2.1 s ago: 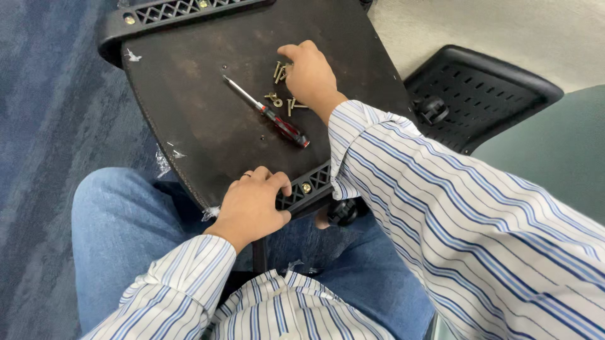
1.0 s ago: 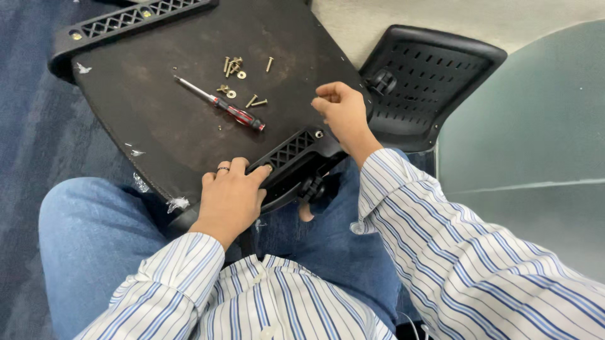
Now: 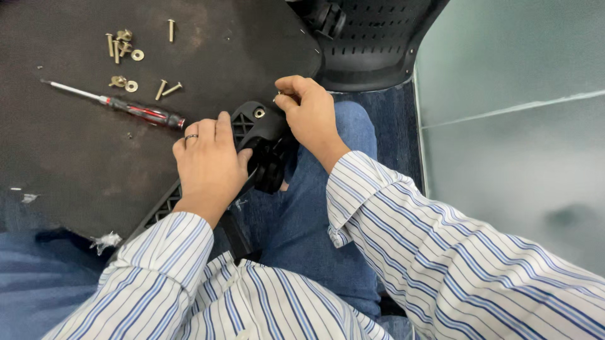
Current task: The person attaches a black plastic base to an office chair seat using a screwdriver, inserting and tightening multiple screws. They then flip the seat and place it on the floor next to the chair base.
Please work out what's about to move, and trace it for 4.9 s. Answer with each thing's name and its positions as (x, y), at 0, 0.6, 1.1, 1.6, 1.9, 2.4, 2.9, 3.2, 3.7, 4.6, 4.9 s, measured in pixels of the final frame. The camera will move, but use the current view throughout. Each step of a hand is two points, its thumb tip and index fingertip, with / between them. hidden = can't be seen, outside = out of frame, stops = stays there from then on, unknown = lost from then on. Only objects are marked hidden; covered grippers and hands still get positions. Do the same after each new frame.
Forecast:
red and black screwdriver: (117, 103) (117, 103) (117, 103) (117, 103) (117, 103) (117, 103) (117, 103) (117, 103) (117, 103) (137, 85) (90, 170)
brass screw: (277, 95) (282, 89) (284, 99) (267, 116) (259, 122) hidden hidden hidden (224, 156) stops
dark office chair seat: (128, 90) (128, 90) (128, 90) (128, 90) (128, 90) (128, 90) (128, 90) (128, 90) (128, 90) (139, 74) (125, 76)
black plastic lattice armrest: (232, 140) (236, 141) (233, 141) (234, 141) (236, 141) (237, 140) (238, 140) (237, 143) (198, 169) (215, 151) (204, 145)
left hand: (248, 155)/(223, 115) (248, 158)/(224, 123) (246, 157)/(221, 123) (246, 158)/(223, 124) (245, 158)/(225, 125) (246, 160)/(227, 126) (246, 161)/(227, 129) (249, 169)/(221, 121) (215, 184)/(192, 163) (147, 198)/(104, 180) (146, 195)/(103, 175)
right hand: (279, 98)/(279, 84) (278, 100)/(279, 88) (277, 104)/(276, 93) (266, 117)/(263, 106) (262, 121)/(262, 113) (262, 121)/(263, 122) (263, 122)/(271, 121) (266, 122)/(274, 117) (209, 168)/(216, 161) (199, 79)/(198, 80) (164, 124)/(162, 104)

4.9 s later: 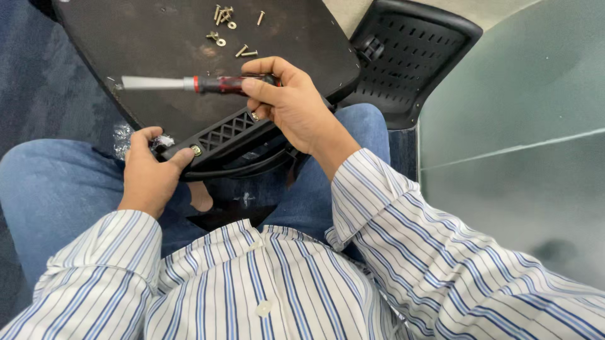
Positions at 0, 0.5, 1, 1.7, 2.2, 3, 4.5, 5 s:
red and black screwdriver: (208, 84) (240, 119) (237, 125) (212, 116) (214, 103) (208, 109) (217, 110) (218, 109)
black plastic lattice armrest: (248, 123) (243, 137) (246, 144) (228, 156) (231, 150) (227, 149) (232, 146) (233, 146)
left hand: (191, 154)/(157, 131) (197, 151)/(166, 129) (208, 154)/(176, 135) (206, 156)/(177, 133) (209, 156)/(184, 134) (217, 166)/(189, 132) (226, 170)/(193, 134) (224, 171)/(192, 137)
right hand: (245, 79)/(243, 68) (255, 117)/(255, 94) (247, 121)/(245, 104) (204, 132)/(202, 103) (203, 115)/(215, 93) (211, 122)/(199, 85) (222, 122)/(212, 99) (214, 126)/(213, 102)

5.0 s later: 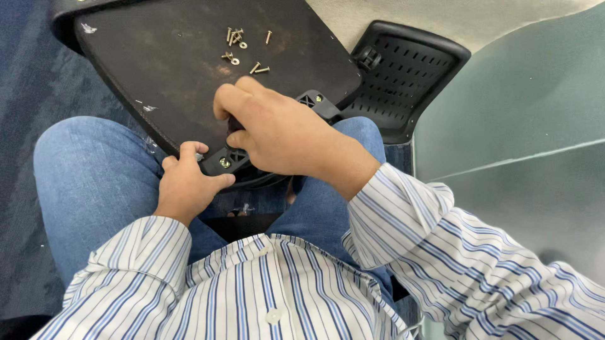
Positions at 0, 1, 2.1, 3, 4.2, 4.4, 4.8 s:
red and black screwdriver: (233, 126) (228, 127) (225, 127) hidden hidden (223, 145) hidden
black plastic lattice armrest: (239, 159) (237, 160) (235, 166) (229, 168) (232, 168) (240, 162) (227, 172)
left hand: (231, 183)/(199, 150) (230, 184)/(198, 151) (215, 165)/(177, 138) (199, 154)/(183, 165) (200, 154)/(189, 164) (207, 154)/(197, 162) (211, 157)/(205, 159)
right hand: (229, 141)/(228, 118) (223, 139)/(227, 120) (217, 136)/(231, 118) (221, 147)/(243, 133) (219, 152)/(231, 131) (235, 152)/(231, 131) (224, 162)/(232, 143)

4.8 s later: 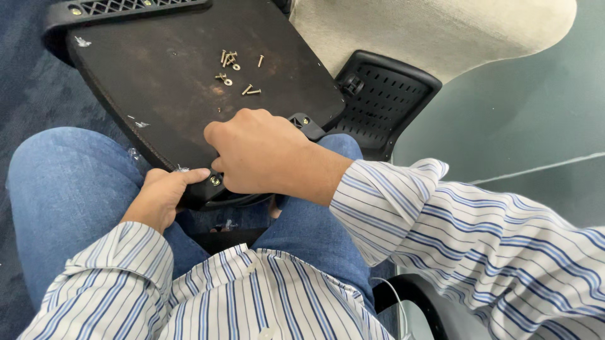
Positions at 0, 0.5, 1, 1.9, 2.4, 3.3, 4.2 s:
dark office chair seat: (210, 87) (205, 88) (206, 86) (207, 87) (206, 90) (204, 90) (190, 86)
black plastic lattice armrest: (219, 185) (228, 178) (226, 181) (237, 168) (232, 174) (227, 177) (258, 144)
left hand: (204, 171)/(197, 173) (202, 168)/(191, 176) (205, 170)/(194, 173) (206, 166)/(189, 168) (209, 170)/(192, 170) (210, 173)/(174, 177) (203, 166)/(183, 168)
right hand: (222, 170)/(229, 153) (229, 160)/(223, 145) (260, 188)/(251, 168) (247, 167)/(231, 147) (244, 175)/(266, 160) (260, 176)/(259, 167) (288, 177)/(286, 171)

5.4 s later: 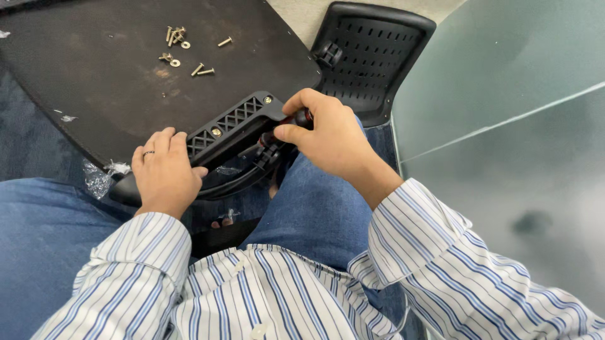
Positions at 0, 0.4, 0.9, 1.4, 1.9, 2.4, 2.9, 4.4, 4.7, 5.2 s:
red and black screwdriver: (274, 135) (269, 136) (218, 116) (214, 111) (189, 113) (191, 111) (195, 111) (188, 110) (191, 106) (197, 103)
dark office chair seat: (163, 71) (152, 71) (134, 62) stops
black plastic lattice armrest: (216, 133) (197, 138) (199, 141) (199, 140) (196, 144) (199, 147) stops
left hand: (203, 173)/(180, 135) (181, 176)/(160, 139) (187, 175)/(162, 143) (188, 175)/(162, 142) (193, 174)/(168, 141) (194, 179)/(170, 144) (186, 181)/(173, 140) (186, 188)/(170, 139) stops
right hand: (279, 132)/(288, 113) (275, 131)/(284, 112) (217, 112)/(225, 89) (215, 112)/(220, 91) (186, 106)/(183, 87) (190, 113)/(182, 96) (196, 115)/(184, 94) (184, 117)/(176, 96) (197, 119)/(190, 91) (198, 119)/(186, 83)

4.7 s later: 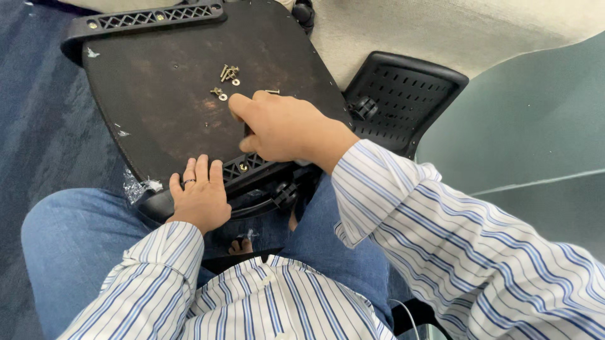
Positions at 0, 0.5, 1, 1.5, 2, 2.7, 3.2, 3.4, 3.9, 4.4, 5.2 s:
red and black screwdriver: (248, 134) (254, 133) (255, 138) (247, 132) (254, 141) (258, 143) (257, 144) (259, 140) (259, 138) (260, 131) (254, 140)
left hand: (223, 206)/(216, 162) (222, 204)/(215, 160) (222, 204)/(216, 161) (222, 206)/(217, 162) (220, 207)/(216, 163) (218, 204)/(216, 160) (217, 206)/(215, 161) (216, 205)/(215, 160) (219, 204)/(214, 159) (215, 196)/(213, 158) (217, 193)/(210, 164)
right hand: (252, 145)/(248, 122) (254, 146)/(247, 115) (254, 147)/(243, 115) (236, 143)/(243, 115) (256, 146)/(248, 125) (255, 128)/(268, 119) (260, 131)/(266, 118) (266, 144)/(253, 119) (264, 140)/(256, 116) (259, 135)/(258, 108) (254, 131)/(267, 120)

